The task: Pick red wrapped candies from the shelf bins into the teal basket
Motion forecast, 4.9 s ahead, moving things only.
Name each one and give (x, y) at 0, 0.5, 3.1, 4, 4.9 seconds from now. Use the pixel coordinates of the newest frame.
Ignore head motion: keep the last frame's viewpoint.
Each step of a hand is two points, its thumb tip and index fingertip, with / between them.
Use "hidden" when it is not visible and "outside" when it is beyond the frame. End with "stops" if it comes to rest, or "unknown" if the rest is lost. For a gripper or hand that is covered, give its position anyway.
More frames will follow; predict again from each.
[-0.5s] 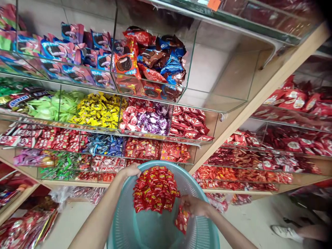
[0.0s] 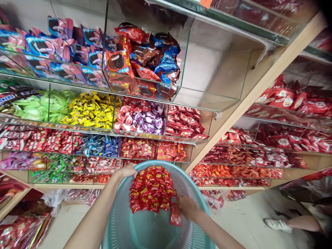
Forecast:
teal plastic basket: (158, 212) (159, 203) (158, 194) (154, 185) (157, 202)
red candy packet: (176, 214) (176, 212) (178, 206) hidden (178, 210)
right hand: (178, 207)/(177, 209) (180, 176)/(182, 178) (200, 181)/(193, 174) (183, 146)/(182, 144) (188, 196)/(183, 197)

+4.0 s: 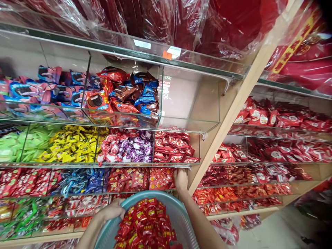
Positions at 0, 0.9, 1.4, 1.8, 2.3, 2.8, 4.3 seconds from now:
teal plastic basket: (147, 230) outside outside (152, 238) (150, 234) outside hidden
red candy packet: hidden (181, 232) outside hidden hidden hidden hidden
red candy packet: hidden hidden hidden hidden hidden (180, 185) outside
right hand: (178, 171)/(178, 169) (189, 244)/(183, 246) outside unknown

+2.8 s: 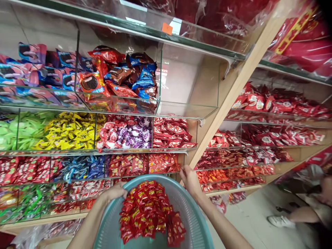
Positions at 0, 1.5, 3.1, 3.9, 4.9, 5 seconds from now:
teal plastic basket: (153, 221) hidden (151, 218) (149, 227) (152, 219) (152, 219)
red candy packet: (177, 168) (175, 225) hidden hidden hidden hidden
right hand: (181, 170)/(181, 173) (186, 231)/(180, 230) (180, 177)/(178, 174) unknown

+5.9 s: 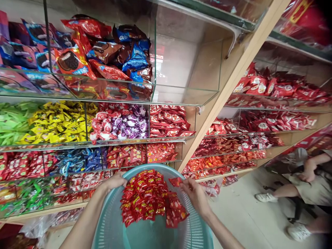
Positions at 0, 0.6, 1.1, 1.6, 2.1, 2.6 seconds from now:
teal plastic basket: (153, 214) (150, 216) (151, 211) (152, 205) (152, 207) (151, 213)
red candy packet: (176, 182) (177, 205) hidden hidden hidden hidden
red candy packet: hidden hidden hidden hidden (174, 160) (179, 178)
right hand: (182, 184)/(182, 187) (187, 206)/(184, 210) (187, 179)/(184, 181) (174, 157)/(172, 159) (176, 162)/(173, 161) (181, 176)/(178, 178)

